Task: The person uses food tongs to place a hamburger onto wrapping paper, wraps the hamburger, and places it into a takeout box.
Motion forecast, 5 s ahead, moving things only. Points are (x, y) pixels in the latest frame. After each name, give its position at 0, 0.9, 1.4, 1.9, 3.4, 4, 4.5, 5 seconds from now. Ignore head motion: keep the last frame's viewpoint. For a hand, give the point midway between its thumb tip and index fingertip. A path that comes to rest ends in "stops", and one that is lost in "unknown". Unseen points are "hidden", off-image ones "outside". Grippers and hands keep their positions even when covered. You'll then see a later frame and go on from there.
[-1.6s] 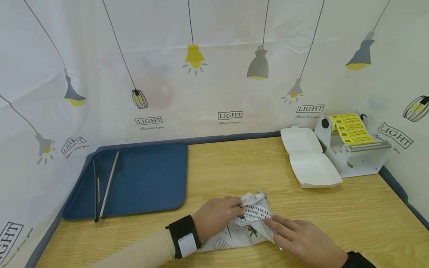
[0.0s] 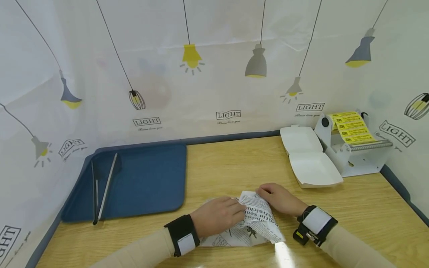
left hand: (241, 212) (242, 212) (242, 212) (240, 213) (205, 211) (209, 209) (234, 205) (242, 209)
right hand: (257, 192) (271, 243) (275, 252) (262, 207) (252, 213) stops

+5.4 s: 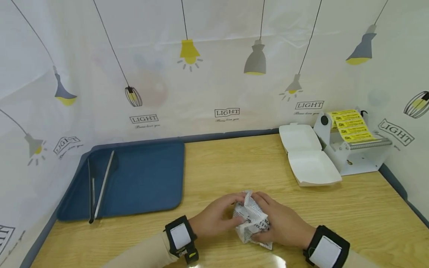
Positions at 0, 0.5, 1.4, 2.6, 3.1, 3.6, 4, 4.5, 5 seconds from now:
left hand: (244, 207) (250, 218) (247, 217) (248, 218) (249, 218) (247, 209) stops
right hand: (249, 211) (252, 210) (271, 201) (267, 202) (264, 192) (255, 208) (255, 211) (254, 209) (292, 172)

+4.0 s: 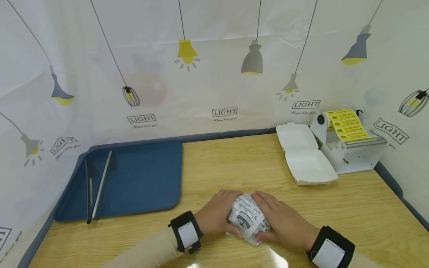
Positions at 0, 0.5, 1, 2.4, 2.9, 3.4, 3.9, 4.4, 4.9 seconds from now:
yellow sticker label: hidden hidden hidden (364, 144) (368, 142) (397, 142) (288, 194) (270, 193) (264, 205)
right hand: (252, 210) (251, 208) (288, 171) (359, 155) (346, 147) (394, 143) (289, 182) (270, 183) (264, 211)

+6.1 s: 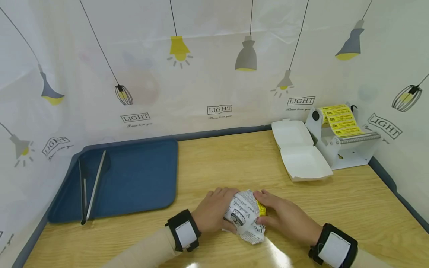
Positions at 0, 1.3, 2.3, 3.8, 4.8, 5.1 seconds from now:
hamburger in newsprint wrapping paper: (245, 215) (244, 217) (236, 214) (211, 204) (276, 220) (279, 227)
clamshell takeout box: (300, 150) (298, 150) (284, 167) (266, 204) stops
yellow sticker label: (261, 208) (260, 210) (253, 206) (230, 209) (303, 213) (304, 219)
left hand: (239, 207) (238, 207) (232, 204) (214, 199) (270, 214) (269, 219)
right hand: (254, 202) (298, 166) (288, 186) (222, 199) (279, 210) (282, 217)

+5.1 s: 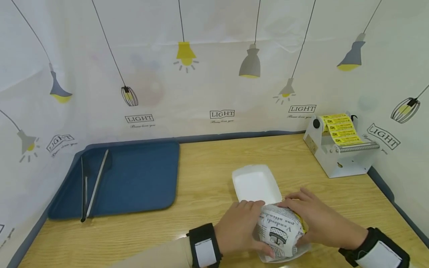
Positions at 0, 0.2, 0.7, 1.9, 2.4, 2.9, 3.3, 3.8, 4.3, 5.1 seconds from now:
hamburger in newsprint wrapping paper: (280, 229) (277, 231) (252, 223) (241, 202) (241, 202) (241, 202) (241, 202) hidden hidden hidden
clamshell takeout box: (267, 208) (266, 208) (247, 203) (239, 185) (238, 179) (241, 195) (242, 199) stops
yellow sticker label: (304, 224) (299, 228) (265, 215) (257, 197) (257, 197) hidden hidden hidden hidden hidden
left hand: (269, 223) (264, 223) (237, 218) (224, 175) (211, 154) (214, 168) (230, 201) stops
right hand: (282, 222) (278, 223) (261, 214) (261, 170) (257, 157) (256, 182) (256, 194) (256, 202) stops

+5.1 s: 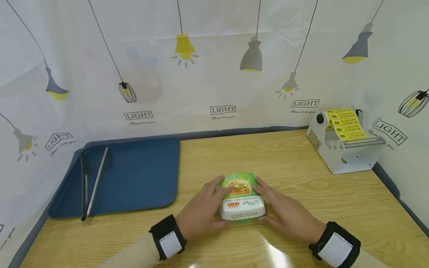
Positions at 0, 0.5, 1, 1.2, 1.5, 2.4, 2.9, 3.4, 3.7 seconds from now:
left hand: (231, 201) (231, 202) (228, 191) (230, 193) (230, 193) (237, 198) stops
right hand: (255, 199) (254, 200) (253, 192) (247, 190) (241, 190) (242, 187) stops

